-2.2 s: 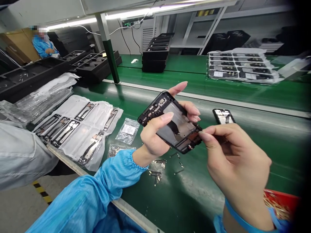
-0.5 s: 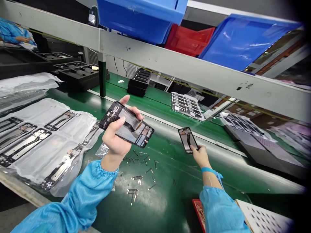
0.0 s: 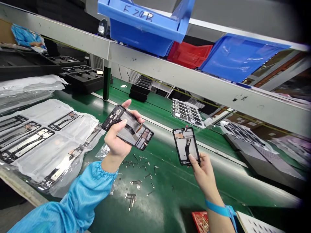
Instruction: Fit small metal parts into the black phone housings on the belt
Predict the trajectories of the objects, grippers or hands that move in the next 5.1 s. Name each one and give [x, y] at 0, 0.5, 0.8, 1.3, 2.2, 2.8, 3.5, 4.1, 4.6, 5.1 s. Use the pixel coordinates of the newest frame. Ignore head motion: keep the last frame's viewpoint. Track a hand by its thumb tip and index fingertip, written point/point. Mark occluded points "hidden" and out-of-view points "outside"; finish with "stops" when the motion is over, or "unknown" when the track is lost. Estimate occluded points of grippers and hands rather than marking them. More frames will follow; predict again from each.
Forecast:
black phone housing with orange flex cable: [128, 127] [138, 135] [141, 143] [148, 155] [179, 170] [180, 161] [178, 159] [185, 165] [184, 161] [187, 161]
black phone housing: [187, 146] [176, 149] [283, 187] stops
left hand: [125, 121]/[128, 101] [126, 120]/[132, 105] [129, 135]/[136, 120] [146, 160]/[153, 141] [175, 167]/[192, 150] [166, 174]/[194, 153] [163, 168]/[198, 155] [160, 173]/[205, 163] [159, 171]/[194, 155] [162, 172]/[192, 151]
right hand: [189, 155]/[192, 155] [178, 139]/[180, 143] [164, 151]/[166, 147] [169, 150]/[166, 153] [194, 158]/[193, 146] [191, 159]/[192, 157] [190, 159]/[188, 161] [197, 165]/[192, 170] [189, 162]/[183, 163] [189, 160]/[197, 164]

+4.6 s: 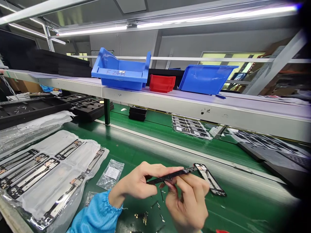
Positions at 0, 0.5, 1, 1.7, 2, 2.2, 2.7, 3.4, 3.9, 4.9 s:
black phone housing with orange flex cable: [171, 176] [172, 175] [164, 179] [162, 179] [162, 179] [163, 180] [168, 179] [170, 176] [168, 174] [174, 180]
left hand: [153, 191]/[179, 169] [155, 192]/[177, 165] [162, 193]/[180, 165] [158, 191]/[179, 163] [158, 191]/[181, 166] [158, 192]/[181, 166] [159, 195]/[181, 168] [159, 195]/[181, 166] [156, 191]/[178, 164] [159, 198]/[182, 168]
right hand: [175, 176]/[169, 178] [174, 174]/[174, 176] [178, 169]/[176, 170] [176, 171]/[173, 167] [173, 172]/[173, 167] [174, 172]/[173, 167] [179, 176]/[176, 177] [178, 173]/[174, 178] [179, 174]/[174, 176] [181, 177]/[178, 181]

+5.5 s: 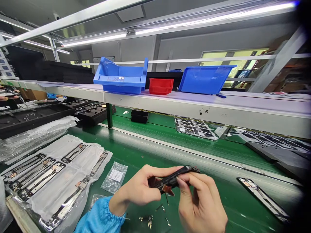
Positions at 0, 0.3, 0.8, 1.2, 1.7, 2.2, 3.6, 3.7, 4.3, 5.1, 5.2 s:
black phone housing with orange flex cable: [173, 179] [165, 184] [164, 186] [164, 186] [169, 179] [168, 180] [171, 182] [170, 182] [171, 181] [165, 168] [165, 155]
left hand: [159, 200]/[183, 169] [159, 200]/[180, 165] [161, 199]/[181, 171] [161, 199]/[181, 171] [162, 199]/[182, 167] [158, 199]/[182, 173] [158, 199]/[184, 175] [158, 199]/[183, 174] [159, 199]/[185, 171] [141, 148]/[168, 162] [141, 149]/[162, 148]
right hand: [182, 177]/[179, 178] [180, 176]/[178, 173] [179, 175]/[176, 173] [175, 174]/[173, 168] [181, 176]/[175, 176] [180, 177]/[175, 180] [180, 181]/[173, 182] [180, 181]/[173, 182] [180, 180]/[173, 181] [181, 167]/[183, 167] [173, 165]/[175, 168]

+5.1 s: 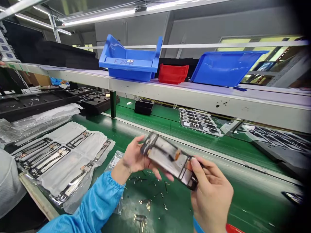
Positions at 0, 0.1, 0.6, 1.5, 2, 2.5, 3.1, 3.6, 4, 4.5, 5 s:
black phone housing with orange flex cable: [170, 160] [171, 148] [156, 144] [156, 147] [161, 146] [164, 144] [163, 146] [157, 146] [160, 147] [165, 145] [156, 145]
left hand: [147, 139]/[174, 154] [148, 139]/[169, 140] [155, 144]/[166, 141] [160, 144]/[166, 145] [165, 152]/[168, 140] unknown
right hand: [188, 160]/[189, 160] [179, 157]/[180, 160] [162, 162]/[159, 156] [162, 165]/[160, 161] [162, 166]/[158, 163] [158, 165]/[159, 168] [160, 164]/[161, 168] [160, 166]/[159, 162] [161, 166]/[159, 164] [161, 164]/[161, 169] [164, 165]/[163, 158]

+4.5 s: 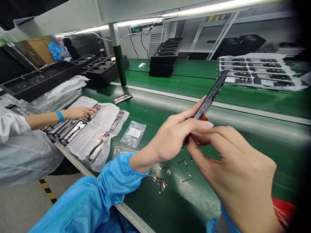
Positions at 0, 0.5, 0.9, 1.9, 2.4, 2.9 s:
black phone housing with orange flex cable: [207, 107] [188, 108] [199, 104] [184, 100] [167, 88] [212, 114]
left hand: [215, 122]/[227, 109] [187, 107]/[210, 109] [190, 128]/[215, 100] [225, 127]/[213, 93] [215, 125]/[196, 92] [274, 173]/[241, 128]
right hand: [196, 135]/[195, 143] [201, 137]/[200, 127] [206, 126]/[205, 128] [206, 138]/[209, 141] [285, 194]/[274, 181] unknown

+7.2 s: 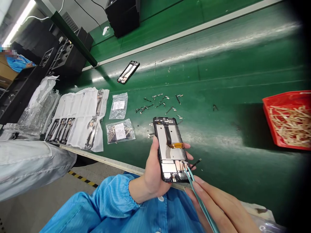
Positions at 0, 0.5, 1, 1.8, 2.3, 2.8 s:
black phone housing with orange flex cable: [172, 150] [173, 150] [170, 149] [167, 149] [162, 147] [156, 156]
left hand: [154, 135]/[189, 147] [154, 136]/[190, 146] [152, 135]/[188, 146] [154, 137]/[183, 146] [153, 144]/[176, 141] [163, 164]/[165, 150]

